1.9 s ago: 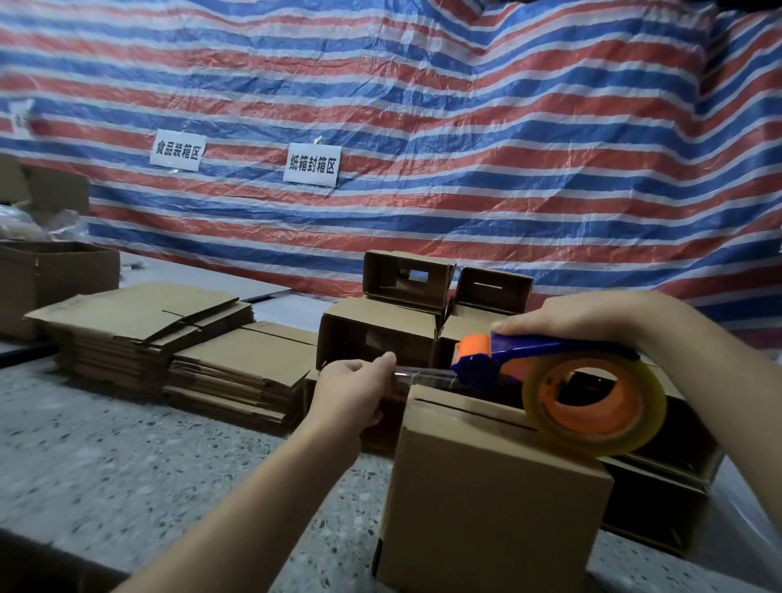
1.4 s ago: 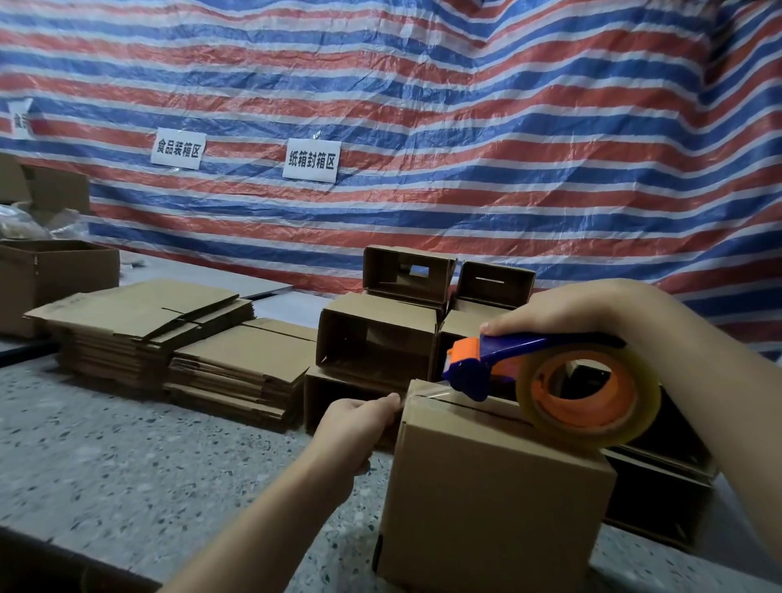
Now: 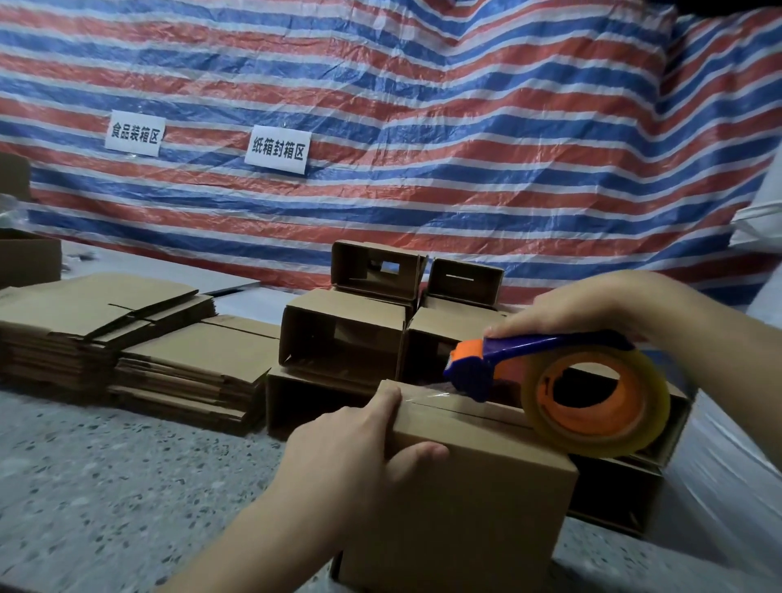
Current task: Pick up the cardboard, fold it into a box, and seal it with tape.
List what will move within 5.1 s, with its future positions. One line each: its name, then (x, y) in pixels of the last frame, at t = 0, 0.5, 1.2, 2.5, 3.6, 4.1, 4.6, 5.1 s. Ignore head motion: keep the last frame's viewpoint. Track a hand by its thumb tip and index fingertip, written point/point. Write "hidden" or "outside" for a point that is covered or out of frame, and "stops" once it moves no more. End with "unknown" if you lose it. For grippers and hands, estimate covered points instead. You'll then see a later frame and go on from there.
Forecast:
blue and orange tape dispenser: (568, 386) (620, 433) (686, 455) (729, 481) (708, 578) stops
small brown cardboard box: (458, 495) (457, 496) (457, 501) (445, 503) (446, 505) (445, 499) (447, 496) (451, 502)
left hand: (452, 451)/(413, 379) (465, 446)/(416, 397) (519, 467)/(489, 397) (580, 488)/(566, 422) (581, 487)/(568, 420) (579, 480)/(564, 414) (590, 487)/(550, 418) (596, 470)/(545, 425)
right hand: (482, 331)/(520, 355) (521, 363)/(558, 388) (573, 381)/(613, 409) (571, 406)/(638, 409) (602, 407)/(581, 455) (533, 422)/(519, 424) (582, 386)/(541, 404) (574, 421)/(551, 443)

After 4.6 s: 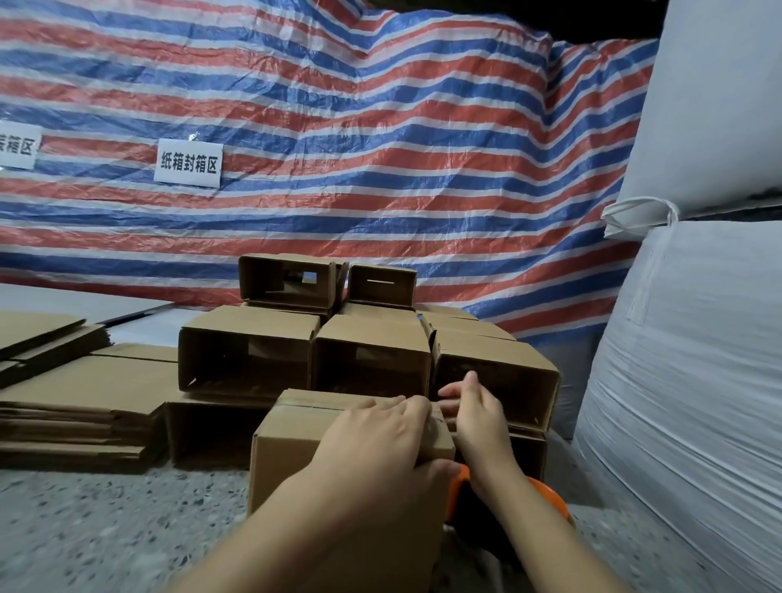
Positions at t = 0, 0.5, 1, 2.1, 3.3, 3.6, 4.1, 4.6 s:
small brown cardboard box: (348, 492) (351, 496) (352, 497) (321, 501) (265, 272) (269, 292) (259, 292) (259, 292)
left hand: (464, 458)/(436, 403) (466, 443)/(430, 410) (437, 406)/(413, 362) (261, 413)/(250, 458) (185, 215)/(200, 234) (203, 237)/(214, 256) (150, 251)/(174, 279) (109, 455)/(103, 483)
right hand: (468, 371)/(438, 392) (463, 403)/(447, 426) (466, 423)/(443, 447) (385, 421)/(393, 466) (316, 227)/(303, 251) (320, 257)/(325, 276) (347, 254)/(335, 281) (303, 436)/(307, 482)

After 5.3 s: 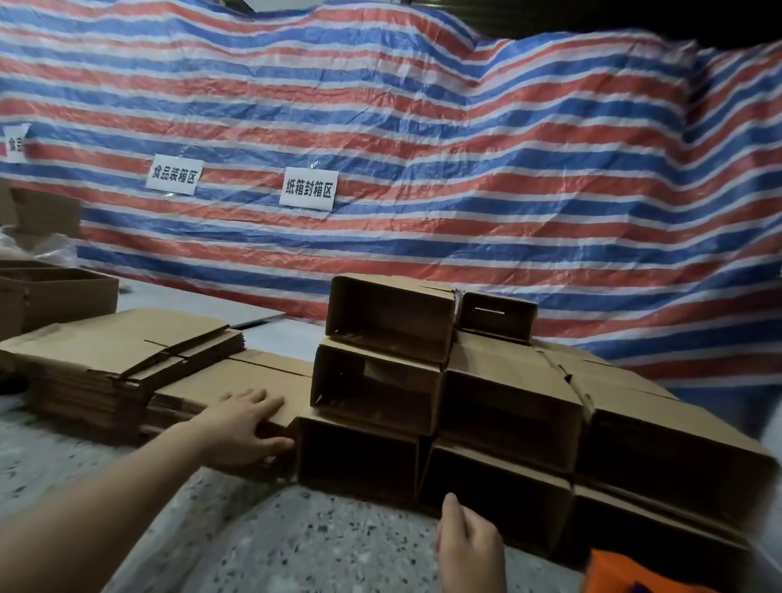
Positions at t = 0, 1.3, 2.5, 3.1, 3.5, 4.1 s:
small brown cardboard box: (238, 385) (286, 187) (541, 516) (545, 571) (554, 554) (553, 558)
left hand: (293, 439)/(285, 393) (228, 131)/(236, 124) (412, 349)/(406, 360) (405, 391)/(394, 400) (418, 395)/(418, 404) (412, 401)/(382, 378)
right hand: (446, 489)/(449, 540) (491, 292)/(458, 334) (656, 376)/(610, 423) (612, 428)/(589, 462) (614, 430)/(593, 466) (640, 450)/(581, 467)

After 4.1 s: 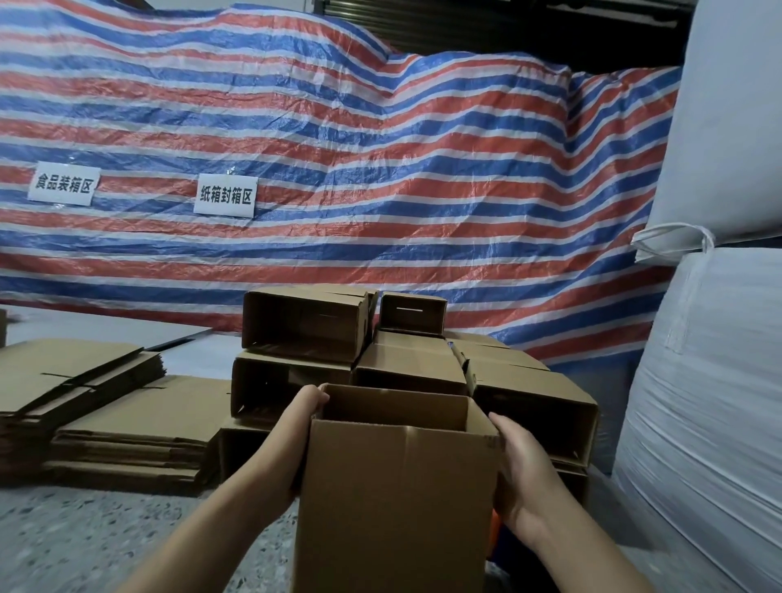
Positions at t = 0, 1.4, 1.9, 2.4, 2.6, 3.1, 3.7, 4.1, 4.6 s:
blue and orange tape dispenser: (513, 550) (513, 550) (513, 550) (513, 550) (513, 550) (513, 550) (513, 550) (513, 550) (533, 551)
small brown cardboard box: (397, 492) (399, 503) (396, 505) (394, 510) (394, 508) (395, 510) (393, 531) (391, 539) (392, 542)
left hand: (317, 396)/(292, 380) (338, 440)/(352, 437) (310, 409)/(349, 444) (331, 430)/(351, 433) (335, 434)/(346, 449) (336, 437)/(316, 379) (330, 427)/(351, 431) (424, 452)/(426, 427) (420, 454)/(420, 430)
right hand: (494, 410)/(455, 430) (490, 422)/(442, 443) (463, 446)/(452, 470) (466, 444)/(444, 464) (482, 421)/(431, 449) (457, 451)/(453, 406) (460, 444)/(447, 453) (463, 434)/(450, 432) (504, 520)/(543, 539)

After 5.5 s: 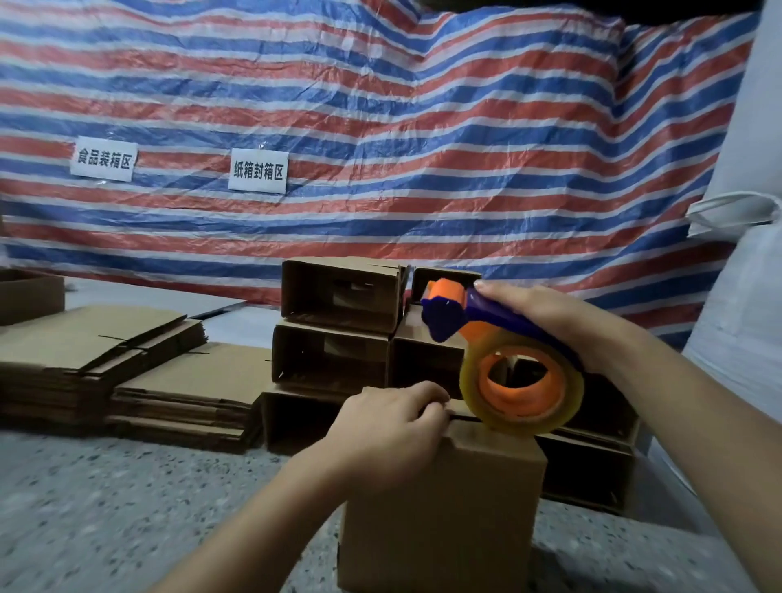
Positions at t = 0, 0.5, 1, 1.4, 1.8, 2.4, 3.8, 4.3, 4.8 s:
blue and orange tape dispenser: (511, 361) (495, 362) (504, 368) (484, 375) (474, 381) (472, 381) (559, 400) (562, 399) (628, 438)
left hand: (445, 399)/(456, 397) (400, 330)/(418, 361) (356, 350)/(369, 359) (334, 371)/(340, 388) (344, 405)/(345, 432) (352, 399)/(358, 450) (415, 416)/(385, 390) (465, 452)/(434, 386) (470, 458)/(462, 395)
right hand: (471, 282)/(478, 321) (448, 286)/(462, 325) (449, 293)/(469, 334) (424, 307)/(453, 337) (410, 317)/(439, 345) (408, 321)/(431, 346) (474, 351)/(511, 371) (480, 349)/(514, 371) (535, 384)/(559, 407)

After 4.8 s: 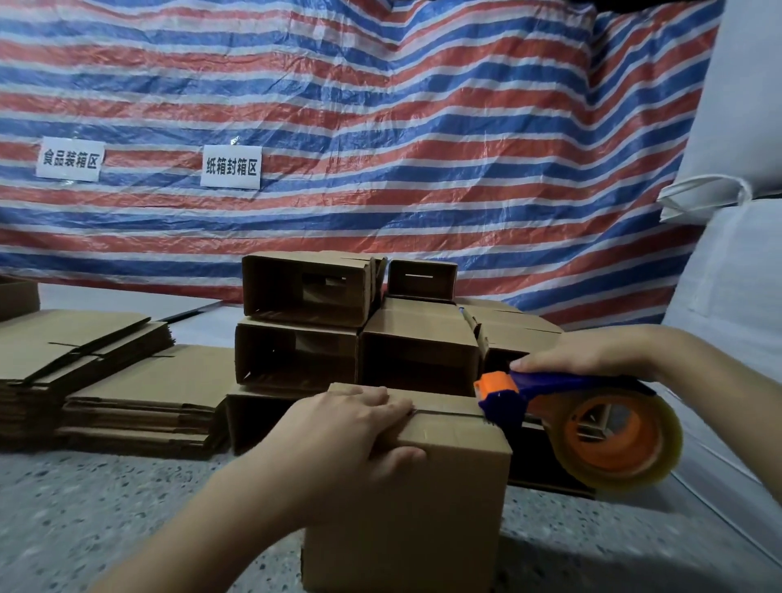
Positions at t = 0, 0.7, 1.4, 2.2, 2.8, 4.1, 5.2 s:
blue and orange tape dispenser: (586, 423) (637, 418) (625, 453) (558, 518) (613, 526) stops
small brown cardboard box: (407, 492) (404, 487) (406, 500) (408, 499) (403, 497) (402, 483) (467, 365)
left hand: (427, 452)/(423, 387) (504, 463)/(479, 389) (506, 464)/(497, 397) (505, 462)/(492, 399) (510, 464)/(496, 398) (334, 372)/(337, 374) (396, 309)/(372, 285)
right hand: (502, 372)/(526, 394) (541, 359)/(581, 389) (529, 408)/(572, 387) (522, 438)/(560, 485) (484, 385)/(456, 399) (490, 383)/(486, 459) (554, 305)/(514, 326)

